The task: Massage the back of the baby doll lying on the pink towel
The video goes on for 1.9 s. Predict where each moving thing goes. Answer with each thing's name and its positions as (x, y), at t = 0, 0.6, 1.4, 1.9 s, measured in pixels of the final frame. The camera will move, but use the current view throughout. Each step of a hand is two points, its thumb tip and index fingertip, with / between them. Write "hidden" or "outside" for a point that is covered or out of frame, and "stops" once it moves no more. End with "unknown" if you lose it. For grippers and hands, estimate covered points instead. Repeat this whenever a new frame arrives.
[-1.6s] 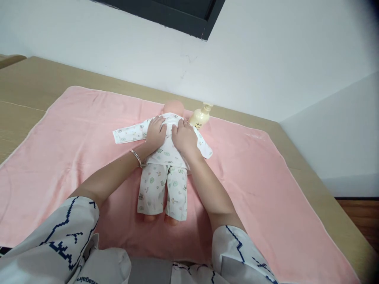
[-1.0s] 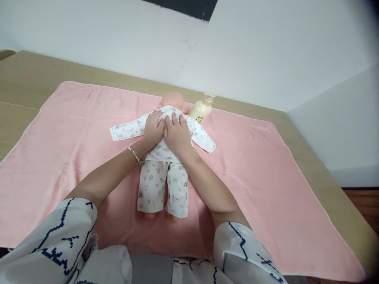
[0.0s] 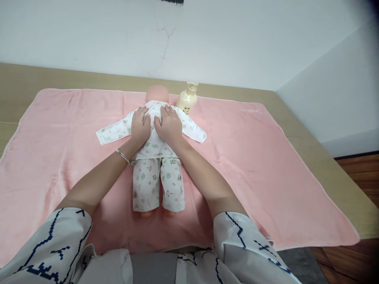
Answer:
right hand: (157, 115)/(162, 105) (153, 117)/(157, 105) (160, 112)/(158, 98) (155, 118)/(152, 109)

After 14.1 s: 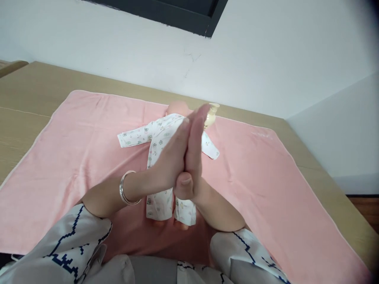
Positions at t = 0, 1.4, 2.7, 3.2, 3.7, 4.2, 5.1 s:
baby doll in white patterned pajamas: (166, 155) (173, 160) stops
left hand: (177, 117)/(199, 107) (172, 125)/(174, 119) (174, 128)/(176, 126) (175, 128)/(176, 126) (175, 128)/(176, 125) (173, 128)/(173, 120) (175, 128)/(174, 124)
right hand: (182, 179)/(200, 120) (174, 131)/(172, 121) (180, 129)/(180, 127) (180, 129)/(181, 129) (179, 127)/(181, 125) (179, 126)/(182, 122) (180, 128)/(184, 128)

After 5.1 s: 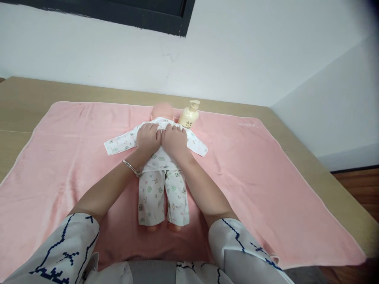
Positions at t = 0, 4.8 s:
left hand: (159, 130)/(159, 126) (177, 90)/(190, 97)
right hand: (164, 130)/(169, 129) (208, 103)/(214, 81)

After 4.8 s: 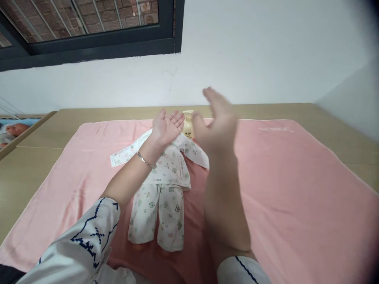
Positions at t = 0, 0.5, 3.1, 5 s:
left hand: (165, 105)/(183, 109) (159, 109)/(174, 108) (97, 172)/(136, 165) (123, 164)/(146, 159)
right hand: (191, 115)/(195, 93) (181, 126)/(179, 113) (89, 215)/(101, 162) (82, 216)/(103, 170)

